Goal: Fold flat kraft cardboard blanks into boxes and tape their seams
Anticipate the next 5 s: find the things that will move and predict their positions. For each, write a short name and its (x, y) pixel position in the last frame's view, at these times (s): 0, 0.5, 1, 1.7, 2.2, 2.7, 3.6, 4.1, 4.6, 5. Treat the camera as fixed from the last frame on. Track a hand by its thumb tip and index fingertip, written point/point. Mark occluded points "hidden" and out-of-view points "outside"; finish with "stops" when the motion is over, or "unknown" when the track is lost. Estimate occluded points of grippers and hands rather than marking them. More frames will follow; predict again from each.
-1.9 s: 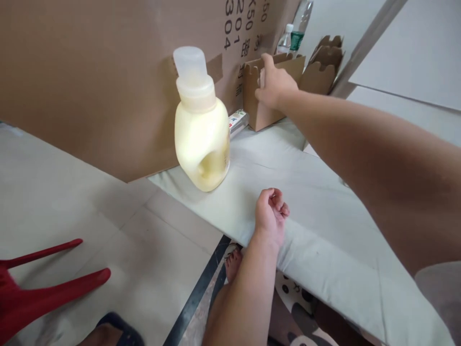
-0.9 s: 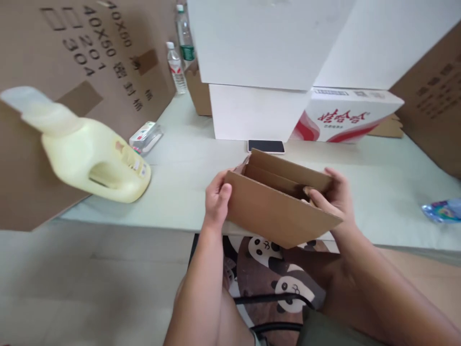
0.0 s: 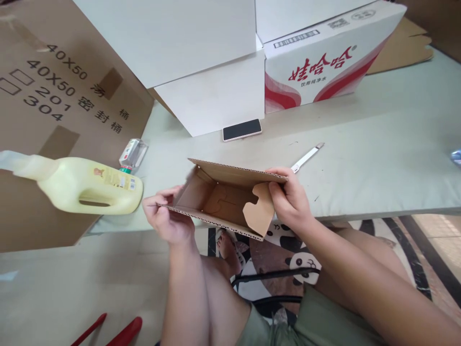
kraft cardboard box: (227, 197) (229, 206) (227, 206) (226, 165) (237, 180) (230, 189) (235, 187) (236, 187) (237, 186) (242, 189)
white utility knife: (307, 158) (307, 158) (307, 158) (307, 158) (307, 158) (306, 157) (271, 198) (263, 205) (264, 199) (278, 196)
left hand: (164, 204)/(165, 206) (186, 187)/(179, 177) (185, 186)/(191, 180) (196, 179)/(219, 183) (215, 185)/(213, 179) (207, 185)/(208, 172) (216, 185)/(215, 172) (216, 185)/(216, 172) (216, 184)/(217, 172) (221, 184)/(222, 171)
right hand: (273, 183)/(264, 175) (280, 207)/(256, 190) (270, 207)/(257, 187) (261, 203)/(263, 164) (262, 198)/(253, 184) (286, 168)/(286, 158) (270, 203)/(264, 202) (265, 211)/(254, 213) (265, 201)/(259, 206) (282, 196)/(275, 204)

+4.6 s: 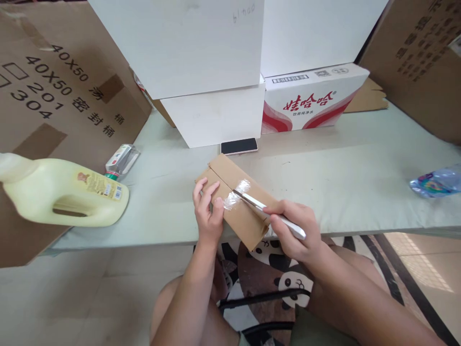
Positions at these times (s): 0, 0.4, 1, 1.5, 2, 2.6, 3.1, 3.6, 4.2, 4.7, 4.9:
kraft cardboard box: (238, 200) (243, 203) (246, 202) (248, 203) (254, 205) (248, 206) (256, 208) stops
white utility knife: (270, 213) (283, 212) (285, 214) (287, 213) (305, 214) (291, 216) (311, 221) (310, 211) (310, 200) (319, 199) (318, 197)
left hand: (218, 197)/(218, 185) (223, 197)/(224, 184) (224, 198)/(227, 185) (225, 198)/(230, 185) (229, 200)/(233, 185) (225, 201)/(230, 187) stops
right hand: (271, 216)/(265, 220) (286, 211)/(279, 219) (285, 212)/(279, 219) (285, 212)/(281, 221) (304, 210)/(299, 222) (289, 214)/(286, 226) (308, 218)/(300, 228) unknown

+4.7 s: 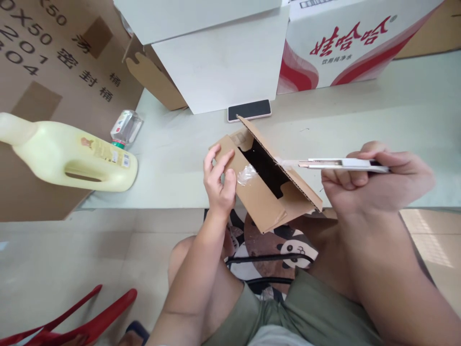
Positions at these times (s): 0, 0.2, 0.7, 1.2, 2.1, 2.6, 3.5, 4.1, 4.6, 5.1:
kraft cardboard box: (265, 176) (266, 175) (262, 176) (259, 168) (253, 155) (243, 157) (241, 168) (235, 172) (232, 163) (396, 98)
white utility knife: (344, 165) (342, 164) (344, 136) (306, 146) stops
right hand: (372, 155)/(367, 163) (370, 152)/(365, 161) (349, 139)/(345, 131) (298, 157)/(295, 156) (285, 170)/(291, 146) (283, 165)/(284, 155) (306, 151)/(304, 158) (298, 152)/(294, 153) (290, 171)/(285, 166) (438, 165)/(453, 153)

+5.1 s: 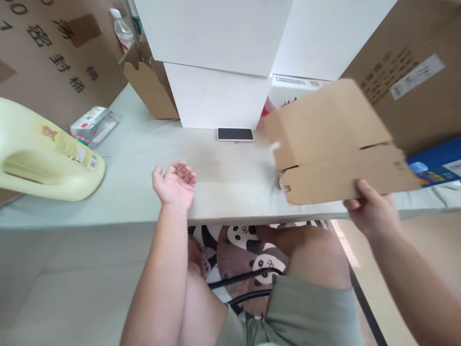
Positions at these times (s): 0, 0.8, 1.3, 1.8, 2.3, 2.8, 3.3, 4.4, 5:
kraft cardboard box: (335, 144) (335, 112) hidden hidden hidden hidden hidden hidden hidden
kraft cardboard box: (151, 85) (151, 85) (151, 85) (152, 91) (168, 147) (234, 175) (229, 174) (225, 178) (228, 147)
left hand: (156, 164)/(178, 164) (166, 160)/(186, 163) (139, 169)/(156, 168) (123, 171)/(135, 169) (97, 178)/(108, 173) (182, 163)/(178, 150) (199, 163)/(181, 167) (187, 164)/(195, 156) (201, 164)/(215, 181)
right hand: (354, 180)/(358, 175) (315, 148)/(317, 147) (206, 138)/(205, 133) (127, 75)/(144, 93) (180, 131)/(192, 146) (272, 177)/(273, 162) (274, 181)/(271, 162) (272, 178)/(271, 159) (259, 191)/(253, 164)

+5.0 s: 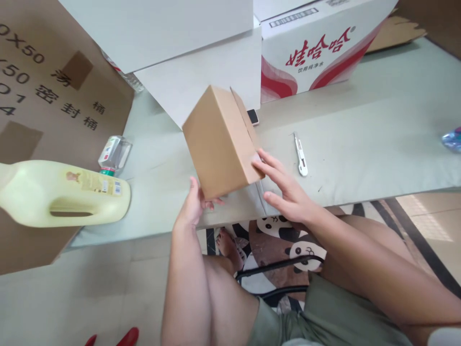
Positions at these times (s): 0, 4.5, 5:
kraft cardboard box: (223, 142) (235, 152) (234, 163)
white utility knife: (300, 155) (326, 181) (303, 162)
left hand: (195, 173)/(221, 183) (216, 170)/(209, 153) unknown
right hand: (259, 198)/(248, 162) (404, 206)/(362, 200) (286, 171)/(281, 163)

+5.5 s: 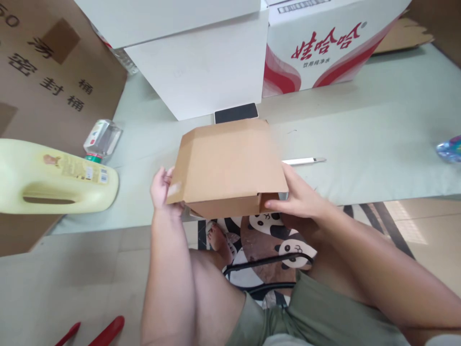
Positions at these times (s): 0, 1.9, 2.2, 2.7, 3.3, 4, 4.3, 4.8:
kraft cardboard box: (227, 168) (218, 174) (212, 165) (360, 114) (396, 43) stops
kraft cardboard box: hidden hidden hidden (95, 56) (95, 56) (95, 56) (49, 146) (118, 161)
left hand: (166, 164)/(184, 166) (170, 164)/(176, 167) (155, 163)/(166, 159) (132, 180)/(148, 170) (141, 167)/(158, 165) (112, 194)/(114, 194) (102, 192)/(105, 192) (91, 212)/(93, 212)
right hand: (262, 201)/(257, 166) (273, 169)/(273, 164) (278, 163)/(283, 152) (430, 147)/(435, 159) (411, 83)/(425, 83) (214, 147)/(213, 140) (84, 156)/(59, 137) (136, 163)/(131, 165)

